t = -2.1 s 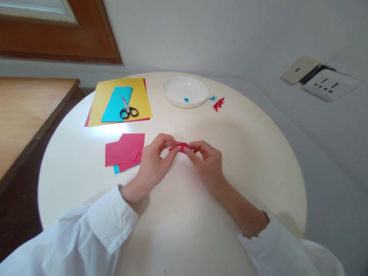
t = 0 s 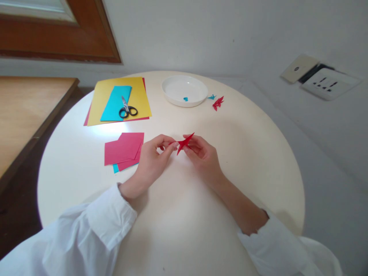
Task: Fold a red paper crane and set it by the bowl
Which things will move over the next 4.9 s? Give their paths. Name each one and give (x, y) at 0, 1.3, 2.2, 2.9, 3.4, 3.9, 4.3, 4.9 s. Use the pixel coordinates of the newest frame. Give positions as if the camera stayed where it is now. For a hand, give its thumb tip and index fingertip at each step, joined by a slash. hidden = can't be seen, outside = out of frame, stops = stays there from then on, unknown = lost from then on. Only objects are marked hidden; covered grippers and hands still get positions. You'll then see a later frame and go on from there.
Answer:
red folded paper crane: (185, 143) (188, 148) (191, 149) (194, 147) (196, 149) (193, 154) (193, 154) (191, 157)
left hand: (176, 143)/(177, 146) (175, 149)/(181, 147) (180, 148)/(182, 148) (181, 147)/(181, 149) (184, 149)/(182, 158) (178, 158)/(172, 165) stops
right hand: (183, 147)/(183, 138) (182, 151)/(186, 143) (184, 146)/(185, 148) (188, 144)/(190, 146) (190, 147)/(191, 149) (185, 153)/(188, 154) (185, 152)/(188, 155) (184, 155)/(186, 157)

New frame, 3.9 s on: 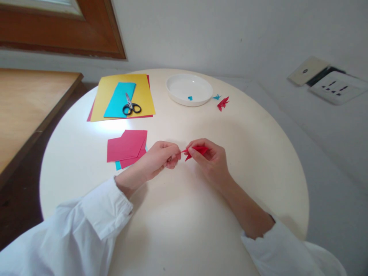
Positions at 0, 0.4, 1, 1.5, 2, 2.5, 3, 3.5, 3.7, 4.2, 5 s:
left hand: (180, 154)/(174, 161) (179, 153)/(173, 159) (180, 155)/(172, 162) (178, 155)/(171, 160) (183, 150)/(181, 148) (188, 153)/(185, 150) (185, 153)/(182, 151) (190, 153)/(185, 152) (191, 152)/(186, 153) (188, 148)/(183, 150) (192, 150)/(185, 158)

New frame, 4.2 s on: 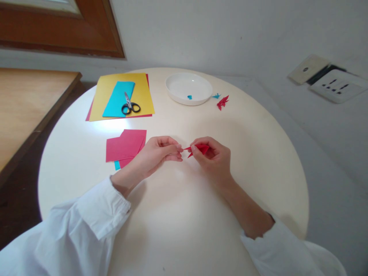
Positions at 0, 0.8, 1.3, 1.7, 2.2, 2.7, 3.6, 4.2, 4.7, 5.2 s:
left hand: (187, 148)/(181, 150) (191, 149)/(184, 157) (188, 149)/(182, 158) (184, 142)/(182, 157) (183, 147)/(179, 160) (184, 144)/(180, 161) (183, 147)/(180, 160) (185, 143)/(185, 153) stops

